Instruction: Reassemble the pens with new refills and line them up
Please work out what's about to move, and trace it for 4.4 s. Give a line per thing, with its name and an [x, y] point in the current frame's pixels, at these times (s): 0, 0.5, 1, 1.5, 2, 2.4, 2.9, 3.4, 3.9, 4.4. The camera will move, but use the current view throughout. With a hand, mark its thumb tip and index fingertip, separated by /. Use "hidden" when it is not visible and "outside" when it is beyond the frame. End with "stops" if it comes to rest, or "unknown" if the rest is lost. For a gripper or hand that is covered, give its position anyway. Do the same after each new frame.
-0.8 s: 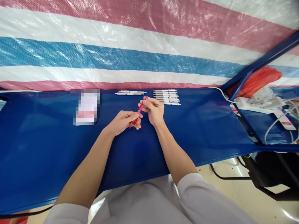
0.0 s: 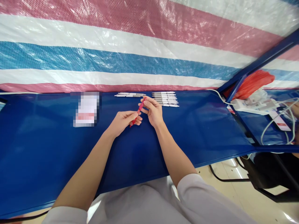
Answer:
red pen grip section with tip: [134, 121] [132, 121] [135, 115] [132, 115] [134, 115] [133, 114] [133, 114] [132, 119] [133, 117] [133, 117]

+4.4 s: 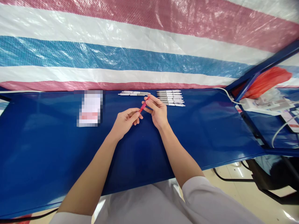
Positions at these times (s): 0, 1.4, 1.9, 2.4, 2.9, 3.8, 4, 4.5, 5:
pink pen upper barrel: [144, 104] [160, 92] hidden hidden hidden [165, 107] stops
red pen grip section with tip: [138, 116] [134, 124] [132, 123] [134, 122] [135, 121] [136, 114] [135, 115] [135, 115] [136, 118]
red ink refill: hidden [140, 112] [138, 108] [139, 109] [140, 107] [142, 109] [141, 110] [141, 111] [151, 105]
right hand: [146, 101]/[147, 96] [163, 88]/[163, 81] [161, 108]/[156, 106] [161, 105]/[156, 106] [162, 105]/[156, 105] [149, 101]/[147, 99] [148, 102]/[146, 102] [143, 106]/[143, 105] [158, 98]/[158, 96]

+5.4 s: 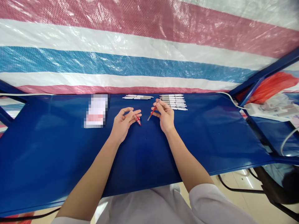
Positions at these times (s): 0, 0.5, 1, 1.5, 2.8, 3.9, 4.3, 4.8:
red ink refill: [153, 111] [151, 112] [150, 113] [150, 114] [148, 112] [152, 112] [149, 113] [151, 104]
left hand: [135, 111]/[133, 110] [136, 112]/[131, 109] [137, 115]/[133, 110] [141, 119]/[139, 116] [136, 113]/[132, 109] [135, 113]/[131, 109] [136, 114]/[134, 109] [142, 119]/[142, 114]
right hand: [157, 103]/[156, 100] [153, 105]/[151, 103] [152, 106]/[152, 104] [152, 107]/[152, 104] [150, 111]/[146, 110] [158, 104]/[157, 101] [153, 107]/[152, 106] [157, 95]/[157, 92]

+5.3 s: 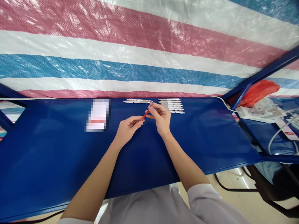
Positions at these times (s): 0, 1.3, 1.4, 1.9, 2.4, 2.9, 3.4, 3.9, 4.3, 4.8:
pink pen upper barrel: hidden [163, 114] [163, 113] [162, 114] [159, 109] [150, 113] [155, 105] [156, 102] stops
red pen grip section with tip: [138, 122] [135, 121] [135, 121] [136, 122] [136, 121] [132, 120] [131, 120] [133, 122] stops
red ink refill: [146, 114] [142, 114] [143, 114] [143, 114] [143, 114] [137, 113] [139, 113] [142, 116] stops
left hand: [144, 122]/[143, 118] [142, 119]/[141, 116] [142, 119]/[141, 115] [142, 120]/[141, 115] [142, 119]/[140, 115] [138, 118]/[137, 114] [138, 119]/[137, 115] [139, 121]/[140, 117] stops
right hand: [150, 107]/[150, 107] [166, 114]/[162, 113] [166, 114]/[161, 113] [163, 113]/[161, 114] [160, 110]/[155, 106] [150, 112]/[152, 109] [156, 104]/[157, 100] [159, 100]/[162, 98] stops

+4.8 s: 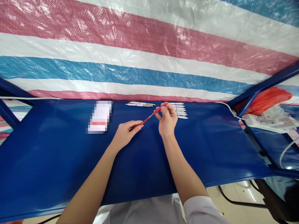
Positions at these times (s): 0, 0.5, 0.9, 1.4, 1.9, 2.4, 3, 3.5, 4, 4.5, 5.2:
pink pen upper barrel: [160, 108] [149, 114] [152, 116] [153, 117] [155, 120] [153, 122] [151, 120] [152, 119] stops
red pen grip section with tip: [136, 126] [139, 124] [141, 124] [143, 133] [143, 136] [145, 136] [143, 137] [141, 129] [146, 137] [143, 129] [143, 129]
left hand: [142, 127]/[143, 122] [143, 126]/[144, 121] [148, 125]/[148, 120] [149, 127]/[151, 127] [150, 129]/[153, 129] [150, 132]/[151, 131] [149, 132]/[150, 129] [148, 129]/[149, 127] [153, 132]/[154, 134] [150, 130]/[150, 126] [150, 129]/[150, 125]
right hand: [162, 107]/[165, 104] [152, 112]/[154, 109] [154, 114]/[156, 114] [156, 113]/[155, 111] [156, 114]/[158, 113] [154, 117]/[157, 117] [153, 118]/[153, 113] [153, 116]/[157, 114] [158, 117]/[157, 114] [156, 115]/[160, 117] [156, 115]/[160, 117]

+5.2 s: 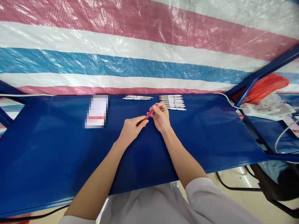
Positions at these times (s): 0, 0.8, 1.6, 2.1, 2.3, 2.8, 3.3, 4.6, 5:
pink pen upper barrel: [151, 112] [152, 112] [152, 113] [151, 111] [151, 112] [153, 114] [151, 111] [151, 110] [133, 98]
red pen grip section with tip: [141, 122] [143, 126] [139, 128] [140, 121] [141, 126] [143, 127] [142, 121] [142, 119] [140, 114]
left hand: [148, 121]/[148, 118] [149, 122]/[151, 122] [147, 120]/[150, 124] [146, 120]/[147, 119] [147, 120]/[149, 123] [149, 121]/[151, 128] [147, 119]/[149, 121] [147, 118]/[149, 118] [139, 106]/[139, 106]
right hand: [153, 106]/[157, 108] [155, 107]/[156, 107] [154, 108]/[154, 106] [153, 106]/[154, 105] [154, 107]/[154, 105] [154, 108]/[155, 107] [154, 105]/[154, 104] [153, 104]/[153, 103] [158, 101]/[154, 100]

